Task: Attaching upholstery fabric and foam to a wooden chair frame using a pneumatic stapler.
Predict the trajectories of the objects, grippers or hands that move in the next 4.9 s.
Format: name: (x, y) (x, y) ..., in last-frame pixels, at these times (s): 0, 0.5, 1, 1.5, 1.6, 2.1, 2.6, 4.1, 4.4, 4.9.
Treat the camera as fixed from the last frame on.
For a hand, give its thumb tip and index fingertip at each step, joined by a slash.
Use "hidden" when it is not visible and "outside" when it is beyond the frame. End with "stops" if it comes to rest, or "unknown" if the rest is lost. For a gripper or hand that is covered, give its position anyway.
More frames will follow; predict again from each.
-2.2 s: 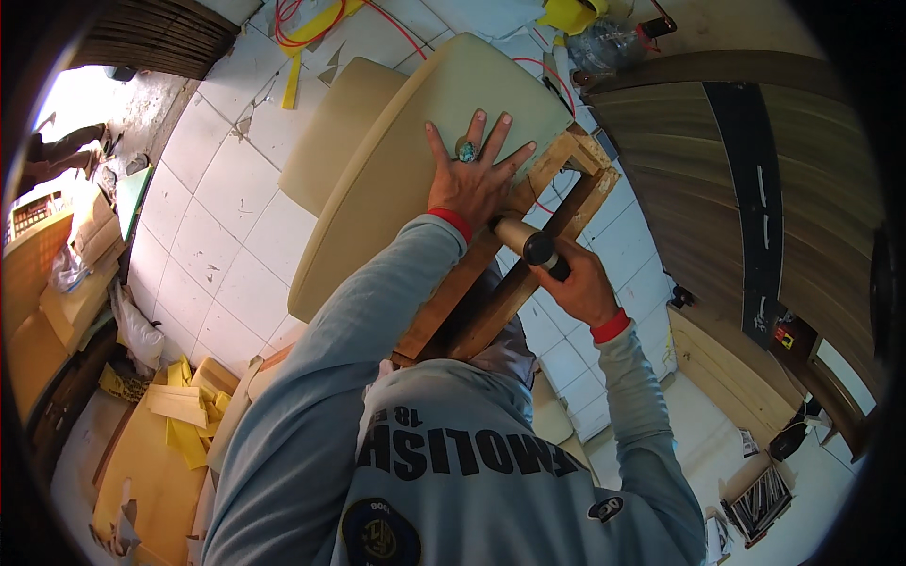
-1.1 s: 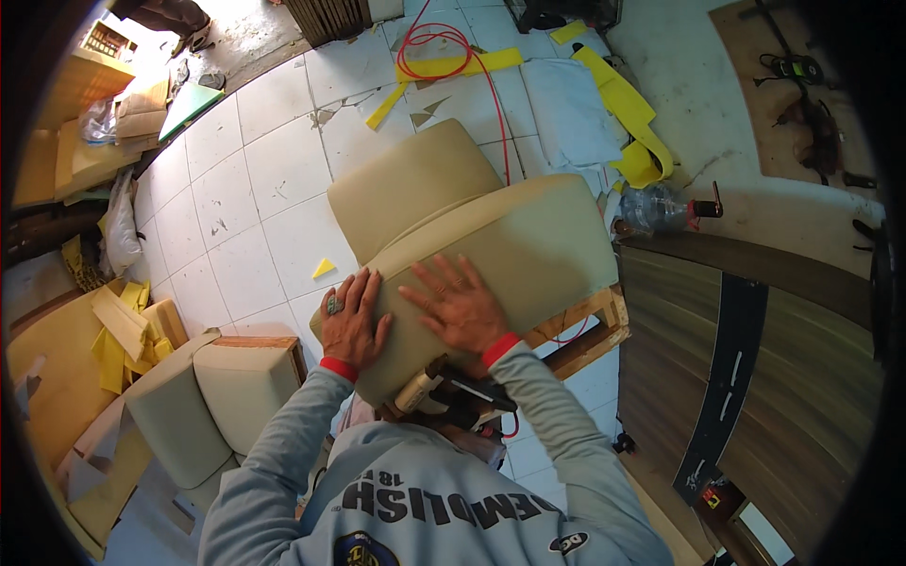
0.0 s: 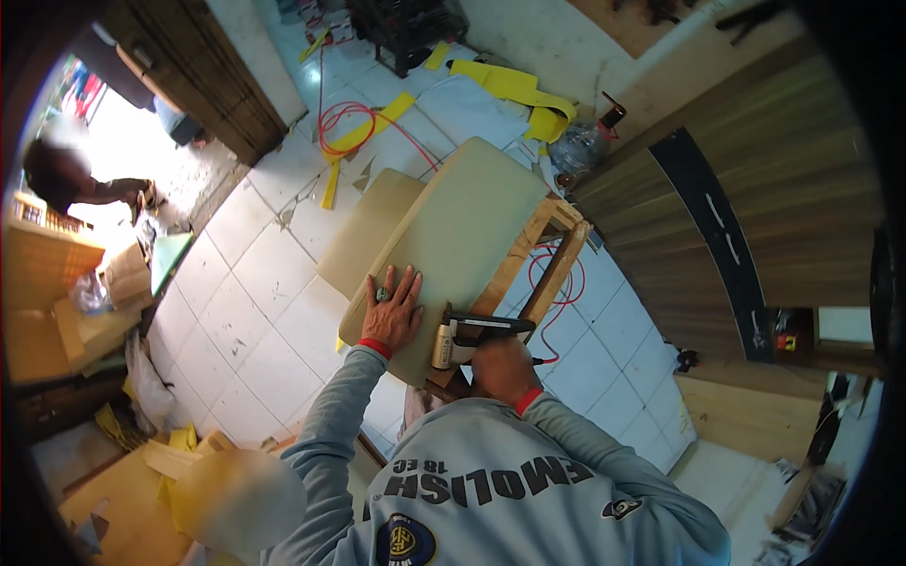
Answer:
wooden chair with beige upholstery and yellow foam: (460, 262) (460, 262) (482, 238) (461, 247) (461, 249) (459, 246) (451, 265) stops
pneumatic stapler with red air hose: (474, 334) (514, 350) (567, 300) (579, 312) stops
black tape measure with green tape: hidden (563, 255) (563, 255) (563, 256) (562, 256) (604, 207) (550, 173) (466, 273) (483, 263) (434, 126)
left hand: (418, 309)/(418, 275) (473, 252)/(462, 213) (506, 212)/(479, 178) (506, 208)/(475, 174) (508, 210)/(479, 174) (514, 224)/(490, 192) (423, 197)/(412, 196) (443, 262)/(460, 267) (484, 267)/(474, 265) (438, 144)/(437, 140)
right hand: (475, 376)/(477, 355) (529, 379)/(541, 356) (564, 312)/(570, 307) (551, 274)/(565, 275) (549, 266)/(567, 267) (600, 226)/(596, 223) (542, 177)/(566, 166) (452, 304)/(455, 272) (478, 279)/(478, 272) (585, 236)/(592, 243)

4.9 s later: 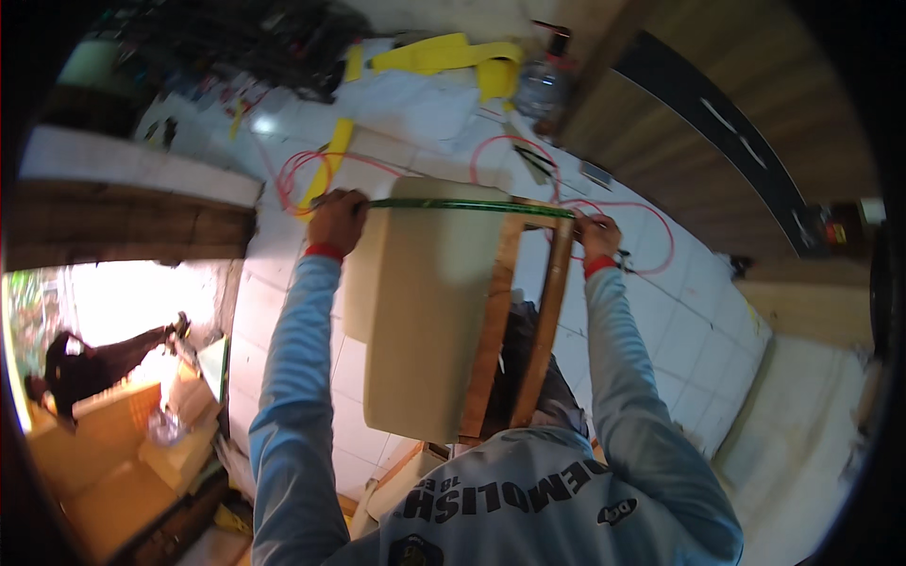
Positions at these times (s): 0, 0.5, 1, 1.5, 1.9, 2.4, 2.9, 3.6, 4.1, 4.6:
black tape measure with green tape: (344, 202) (350, 188) (347, 213) (339, 291) (332, 343) (326, 406) (325, 429) (456, 463) (630, 279) hidden
left hand: (366, 206)/(365, 199) (377, 187)/(374, 186) (373, 214)/(373, 213) (366, 288)/(365, 284) (361, 341)/(359, 338) (356, 398)/(355, 394) (358, 420)/(354, 419) (481, 445)/(430, 426) (487, 421)/(442, 403) (456, 452)/(441, 457)
right hand: (579, 212)/(590, 216) (584, 210)/(595, 221) (585, 231)/(594, 239) (574, 288)/(584, 293) (560, 343)/(572, 348) (539, 405)/(551, 402) (536, 428)/(546, 419) (457, 426)/(447, 405) (620, 271)/(627, 261) (582, 294)/(588, 286)

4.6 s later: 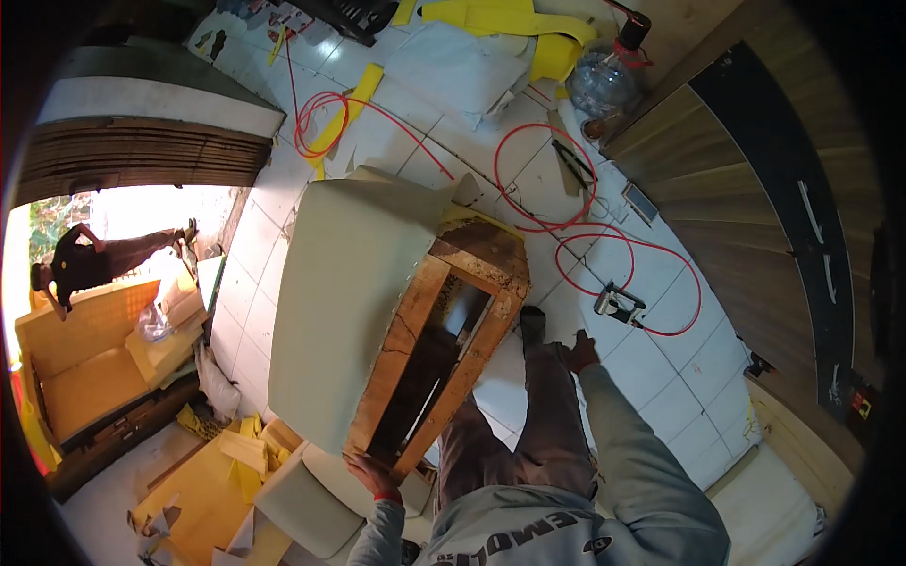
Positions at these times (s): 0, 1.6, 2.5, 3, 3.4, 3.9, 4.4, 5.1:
wooden chair with beige upholstery and yellow foam: (389, 318) (388, 309) (362, 321) (413, 304) (427, 330) (400, 327) (379, 294) (360, 242)
left hand: (353, 455)/(347, 449) (352, 448)/(369, 434) (403, 428)/(442, 403) (396, 365)/(380, 361) (446, 409)/(431, 409) (489, 380)/(475, 389) (390, 414)/(410, 392) (474, 470)/(480, 473)
right hand: (559, 342)/(573, 334) (519, 246)/(507, 260) (378, 417)/(396, 370) (450, 418)/(477, 376) (531, 416)/(556, 356) (327, 211)/(310, 177) (289, 166)/(276, 138) (408, 239)/(416, 231)

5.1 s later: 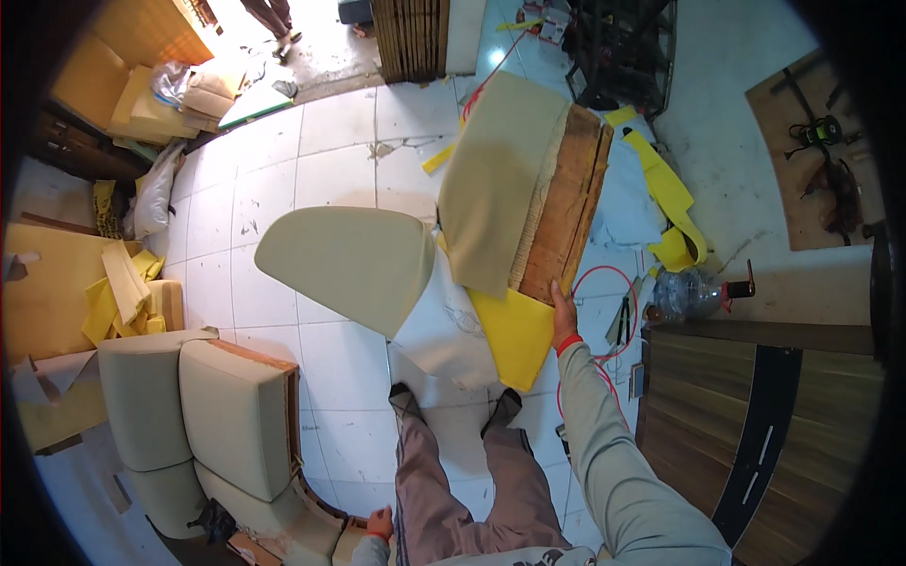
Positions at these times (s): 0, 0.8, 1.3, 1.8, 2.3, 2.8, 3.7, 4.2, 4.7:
wooden chair with beige upholstery and yellow foam: (474, 233) (465, 323) stops
left hand: (389, 502)/(386, 506) (366, 437)/(344, 416) (474, 395)/(466, 360) (442, 367)/(442, 357) (509, 193)/(510, 199) (534, 205)/(532, 202) (510, 235)/(500, 230) (492, 255)/(476, 248) (481, 275)/(461, 264)
right hand: (559, 284)/(553, 280) (494, 408)/(504, 409) (506, 370)/(501, 391) (522, 309)/(524, 296) (543, 276)/(546, 265) (522, 279)/(524, 271) (499, 317)/(485, 320) (473, 339)/(454, 342) (457, 350)/(436, 350)

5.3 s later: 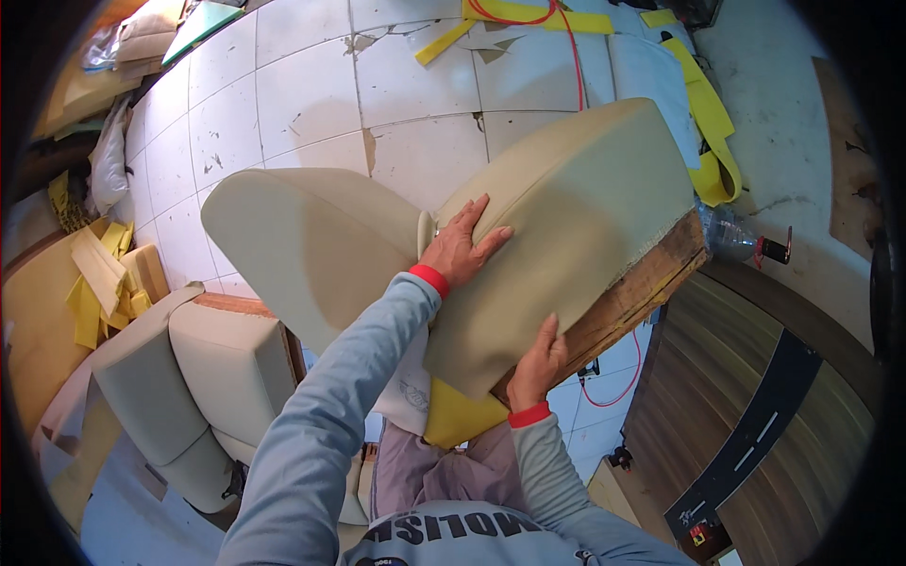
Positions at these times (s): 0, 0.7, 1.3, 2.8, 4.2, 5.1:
left hand: (507, 235)/(480, 198) (332, 318)/(312, 311) (437, 347)/(434, 369) (431, 336)/(421, 353) (416, 338)/(405, 351) (412, 340)/(400, 353)
right hand: (559, 322)/(539, 324) (535, 317)/(531, 319) (544, 318)/(539, 327) (536, 319)/(533, 333) (490, 350)/(488, 358) (488, 351)/(484, 361)

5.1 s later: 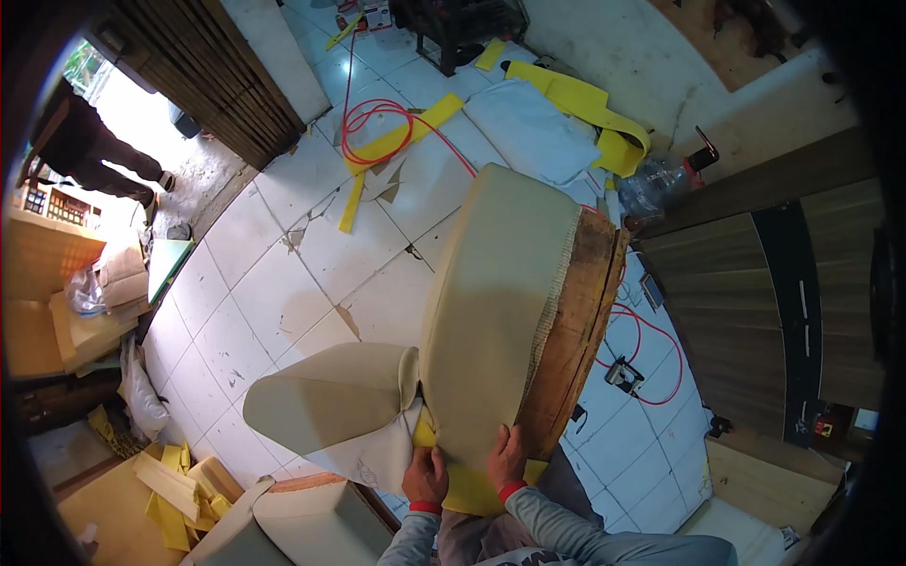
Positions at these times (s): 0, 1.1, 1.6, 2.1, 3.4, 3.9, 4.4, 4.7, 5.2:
pneumatic stapler with red air hose: (623, 376) (623, 376) (623, 376) (623, 376) (485, 445) (487, 447) (460, 460) (483, 456) (453, 465)
left hand: (435, 447)/(434, 461) (443, 445)/(447, 459) (435, 443)/(439, 461) (390, 452)/(398, 475) (439, 447)/(445, 457) (449, 448)/(451, 452) (446, 449)/(445, 454) (445, 447)/(444, 459) (444, 457)/(441, 463)
right hand: (498, 427)/(503, 435) (500, 433)/(505, 437) (489, 432)/(495, 436) (613, 396)/(617, 395) (488, 479)/(488, 462) (487, 479)/(476, 457) (472, 485)/(475, 467) (483, 484)/(483, 467) (475, 482)/(473, 462)

